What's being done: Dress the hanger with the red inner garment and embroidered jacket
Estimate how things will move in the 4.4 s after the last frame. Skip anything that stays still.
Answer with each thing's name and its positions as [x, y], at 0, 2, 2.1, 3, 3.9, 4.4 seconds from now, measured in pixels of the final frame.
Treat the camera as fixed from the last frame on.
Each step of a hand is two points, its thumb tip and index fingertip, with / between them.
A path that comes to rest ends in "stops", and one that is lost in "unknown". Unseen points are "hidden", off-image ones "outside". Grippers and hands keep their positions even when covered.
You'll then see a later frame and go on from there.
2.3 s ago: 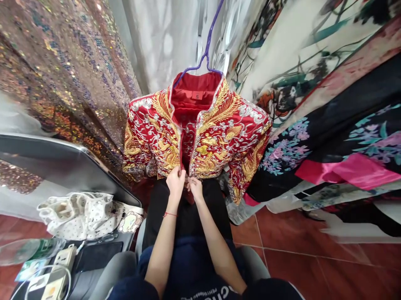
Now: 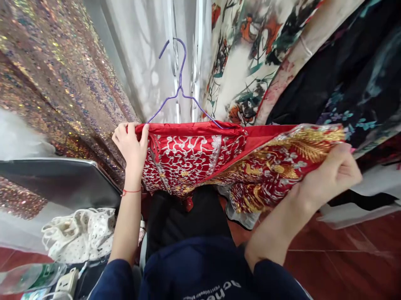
red jacket with gold embroidery: [269, 167] [172, 207] [167, 202] outside [57, 190] [58, 187]
right hand: [349, 145]/[318, 170] [190, 167]/[192, 160] [183, 159]/[190, 147] unknown

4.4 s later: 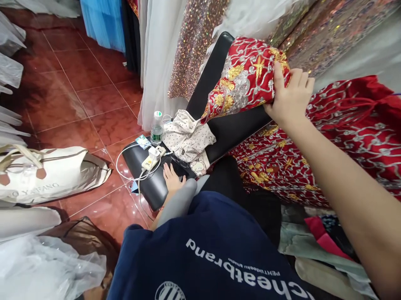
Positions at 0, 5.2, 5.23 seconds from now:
red jacket with gold embroidery: [247, 79] [260, 73] [260, 73]
left hand: [185, 176]/[171, 165] [181, 171]/[181, 164] [183, 167]/[183, 161]

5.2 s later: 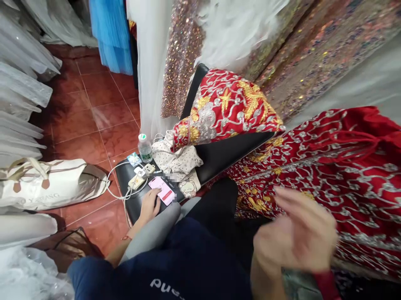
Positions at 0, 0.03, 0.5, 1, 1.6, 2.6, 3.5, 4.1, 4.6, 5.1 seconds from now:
red jacket with gold embroidery: [229, 108] [229, 108] [212, 95] [228, 102] [215, 99] stops
red inner skirt with silver embroidery: [326, 171] [326, 171] [326, 171] [326, 171] outside outside outside outside outside outside
left hand: [161, 196]/[163, 189] [162, 193]/[165, 186] [197, 103]/[197, 100] unknown

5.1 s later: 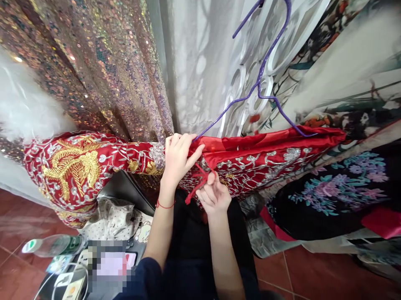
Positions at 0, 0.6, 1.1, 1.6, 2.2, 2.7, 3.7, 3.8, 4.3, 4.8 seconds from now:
red inner skirt with silver embroidery: [247, 165] [246, 164] [250, 165] [248, 160] [250, 160] [249, 159] [252, 161] [253, 163] [250, 163] [249, 179]
left hand: [202, 145]/[197, 138] [201, 149]/[197, 135] [193, 147]/[194, 127] [193, 145]/[193, 145] [201, 144]/[198, 149] [204, 144]/[203, 148] [196, 147]/[179, 138] [183, 147]/[171, 137] [169, 148]/[175, 143] [196, 154]/[201, 154]
right hand: [217, 181]/[210, 189] [271, 189]/[267, 203] [213, 150]/[197, 135] [201, 115]/[200, 123] [190, 131]/[201, 125] [193, 127]/[197, 126] [192, 126]/[198, 126] [192, 126]/[197, 126] [196, 131]/[198, 129] [198, 137]/[192, 125]

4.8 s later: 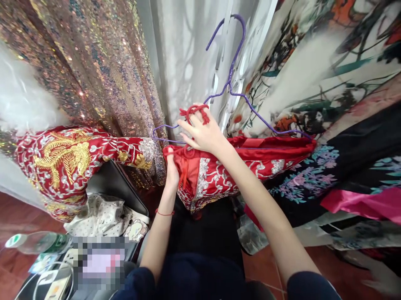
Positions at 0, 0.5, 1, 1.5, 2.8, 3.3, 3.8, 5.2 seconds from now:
red inner skirt with silver embroidery: [229, 171] [231, 198] [202, 196] [195, 208] [192, 218] [192, 215] [175, 227] [75, 159]
left hand: [182, 148]/[188, 150] [187, 154]/[189, 153] [136, 145]/[144, 141] [123, 147]/[134, 145] [208, 217]/[203, 198] [177, 173]/[176, 170] [187, 175]/[191, 167] outside
right hand: [184, 132]/[178, 122] [194, 142]/[189, 136] [217, 198]/[214, 168] [218, 190]/[202, 178] [251, 192]/[257, 195] [233, 211]/[242, 216] [177, 190]/[181, 150] [95, 122]/[63, 78]

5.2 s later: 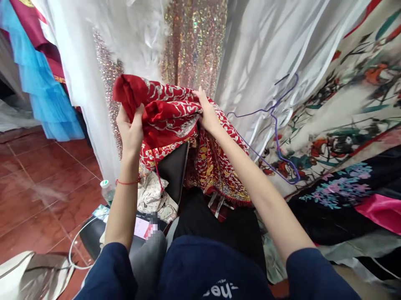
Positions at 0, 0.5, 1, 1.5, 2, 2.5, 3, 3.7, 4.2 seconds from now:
red inner skirt with silver embroidery: [185, 129] [164, 146] [165, 146] [163, 135] [212, 163] [230, 181] [243, 181] [254, 185] [254, 183]
right hand: [191, 114]/[191, 88] [156, 148]/[151, 130] [157, 147]/[152, 135] [192, 124]/[189, 120] [226, 170]/[232, 156] [254, 206]/[250, 203] [297, 189]/[285, 186] [320, 183]/[316, 183] [313, 166]/[309, 171]

